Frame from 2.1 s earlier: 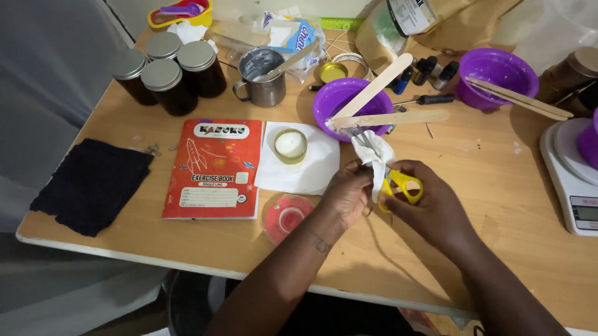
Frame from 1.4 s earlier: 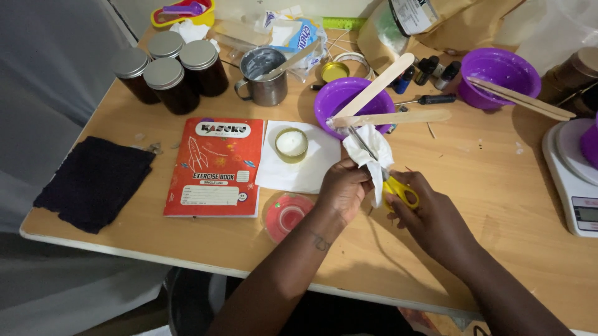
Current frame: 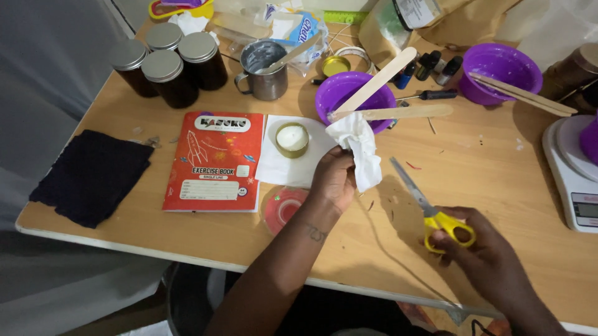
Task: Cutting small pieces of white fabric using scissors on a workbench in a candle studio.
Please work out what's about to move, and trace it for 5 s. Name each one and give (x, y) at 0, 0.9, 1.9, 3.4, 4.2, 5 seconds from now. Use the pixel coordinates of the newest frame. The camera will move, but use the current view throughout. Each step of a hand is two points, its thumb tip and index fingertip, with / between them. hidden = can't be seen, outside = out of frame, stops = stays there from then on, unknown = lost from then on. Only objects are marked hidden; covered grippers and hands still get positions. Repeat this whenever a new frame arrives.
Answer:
yellow-handled scissors: (430, 212) (434, 234) (434, 234) (391, 169) (395, 190) (395, 181)
crumpled white tissue: (359, 147) (377, 162) (434, 209) (431, 178) (421, 170) (416, 181)
left hand: (363, 160)/(361, 145) (384, 163)/(382, 144) (374, 182)/(392, 162) (397, 181)/(404, 161) (400, 198)/(401, 192) (399, 189)/(404, 186)
right hand: (436, 235)/(438, 218) (386, 195)/(395, 159) (437, 239)/(427, 215) (409, 198)/(407, 187) (413, 166)/(410, 152) (411, 174)/(405, 170)

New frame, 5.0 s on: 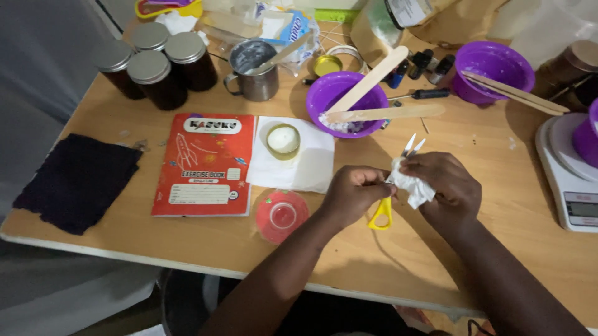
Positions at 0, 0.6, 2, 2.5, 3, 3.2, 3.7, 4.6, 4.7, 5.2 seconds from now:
crumpled white tissue: (411, 184) (407, 186) (398, 188) (395, 188) (477, 140) (445, 156) (403, 179) (392, 189) (396, 179) (445, 148)
left hand: (394, 191)/(399, 188) (388, 185)/(394, 182) (381, 184)/(385, 194) (379, 183)/(386, 186) (389, 183)/(395, 192) (389, 186)/(394, 180) (386, 187)/(392, 188) (377, 181)/(387, 187) (379, 181)/(385, 188) (397, 184)/(402, 177)
right hand: (405, 177)/(400, 173) (404, 177)/(398, 170) (395, 178)/(390, 179) (394, 183)/(388, 175) (466, 139)/(480, 126) (426, 156)/(435, 147) (408, 169)/(400, 161) (400, 182)/(388, 170) (405, 169)/(394, 158) (430, 146)/(437, 136)

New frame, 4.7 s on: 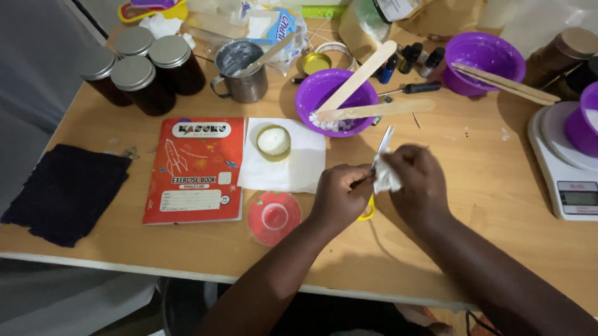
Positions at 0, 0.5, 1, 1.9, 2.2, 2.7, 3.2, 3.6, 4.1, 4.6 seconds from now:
yellow-handled scissors: (374, 171) (384, 172) (391, 173) (395, 188) (401, 207) (365, 154) (350, 153) (368, 166) (382, 174) (389, 181)
crumpled white tissue: (386, 175) (433, 142) (416, 155) (409, 151) (465, 121) (401, 157) (397, 162) (406, 152) (389, 169) (417, 150)
left hand: (368, 178)/(375, 185) (386, 181)/(391, 173) (397, 189)/(394, 169) (399, 207)/(396, 195) (403, 223)/(403, 217) (375, 158)/(373, 155) (362, 154)/(366, 152) (381, 172)/(374, 178) (385, 191)/(377, 193) (397, 193)/(389, 195)
right hand: (394, 165)/(382, 154) (419, 141)/(424, 130) (405, 154)/(405, 141) (407, 144)/(401, 153) (454, 135)/(456, 123) (393, 150)/(391, 162) (392, 164)/(391, 155) (406, 142)/(397, 147) (380, 169)/(381, 175) (413, 144)/(409, 146)

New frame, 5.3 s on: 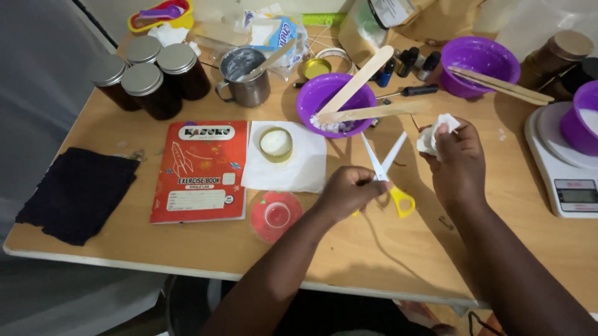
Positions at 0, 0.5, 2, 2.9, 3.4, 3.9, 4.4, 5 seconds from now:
yellow-handled scissors: (381, 175) (380, 172) (367, 147) (372, 155) (395, 159) (378, 159) (379, 165) (390, 165)
crumpled white tissue: (435, 136) (427, 142) (414, 142) (403, 148) (415, 151) (395, 153) (392, 147) (412, 140)
left hand: (386, 187)/(381, 192) (385, 181)/(383, 184) (366, 157)/(374, 150) (378, 169)/(368, 145) (366, 153)/(349, 139) (377, 174)/(371, 174) (384, 179)/(383, 173) (394, 177)/(388, 172)
right hand: (444, 126)/(439, 120) (434, 130)/(426, 137) (415, 136)/(408, 136) (411, 142)/(396, 140) (402, 145)/(393, 146) (391, 141)/(388, 153) (387, 154)/(383, 152) (408, 143)/(410, 158)

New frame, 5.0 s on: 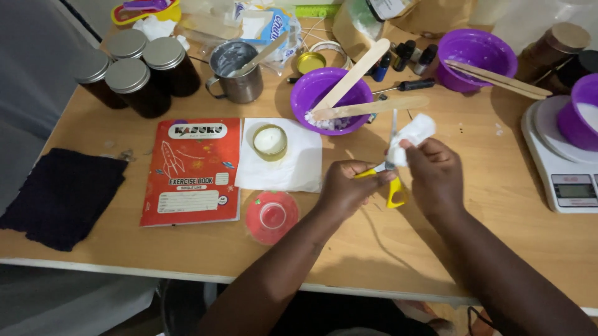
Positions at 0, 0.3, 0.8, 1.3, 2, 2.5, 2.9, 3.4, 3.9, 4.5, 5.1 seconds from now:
yellow-handled scissors: (389, 164) (385, 169) (374, 156) (380, 161) (372, 153) (377, 159) (376, 159) (377, 160) (371, 151) (369, 153) (367, 154)
crumpled white tissue: (411, 138) (478, 110) (382, 152) (392, 166) (385, 161) (384, 166) (390, 158) (385, 164) (380, 165) (372, 173) (362, 174)
left hand: (393, 177)/(386, 171) (389, 178)/(385, 180) (363, 155)/(374, 168) (367, 161)/(373, 177) (361, 154)/(369, 174) (365, 157)/(372, 174) (363, 159)/(371, 174) (365, 160)/(371, 176) (352, 150)/(368, 171) (352, 151)/(363, 171) (350, 151)/(364, 164)
right hand: (407, 142)/(409, 157) (477, 109)/(473, 102) (370, 166)/(393, 166) (381, 169)/(380, 168) (388, 161)/(380, 154) (375, 163)/(378, 169) (395, 144)/(377, 150) (375, 168)/(369, 166) (371, 167)/(374, 156) (370, 173)/(366, 167) (363, 178)/(352, 171)

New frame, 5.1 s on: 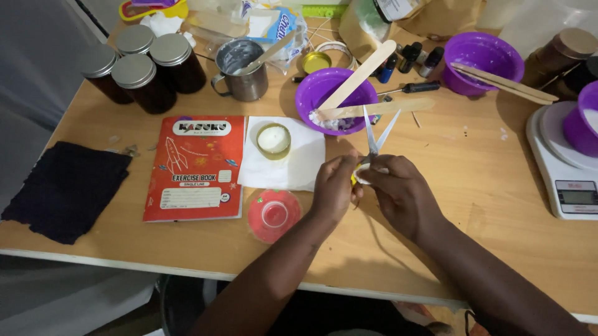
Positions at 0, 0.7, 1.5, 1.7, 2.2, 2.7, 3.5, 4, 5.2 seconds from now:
crumpled white tissue: (366, 175) (422, 142) (361, 166) (367, 165) (384, 163) (362, 165) (365, 163) (367, 158) hidden
left hand: (355, 152)/(369, 165) (352, 147)/(370, 154) (354, 151)/(369, 167) (352, 148)/(367, 161) (348, 144)/(361, 156) (354, 150)/(371, 160) (353, 152)/(371, 162) (357, 147)/(375, 162) (349, 148)/(369, 162)
right hand: (367, 179)/(356, 172) (449, 127)/(431, 134) (360, 180)/(347, 178) (365, 181)/(353, 183) (379, 165)/(381, 155) (366, 178)/(352, 172) (375, 177)/(360, 171) (369, 176)/(360, 170) (357, 181)/(349, 171)

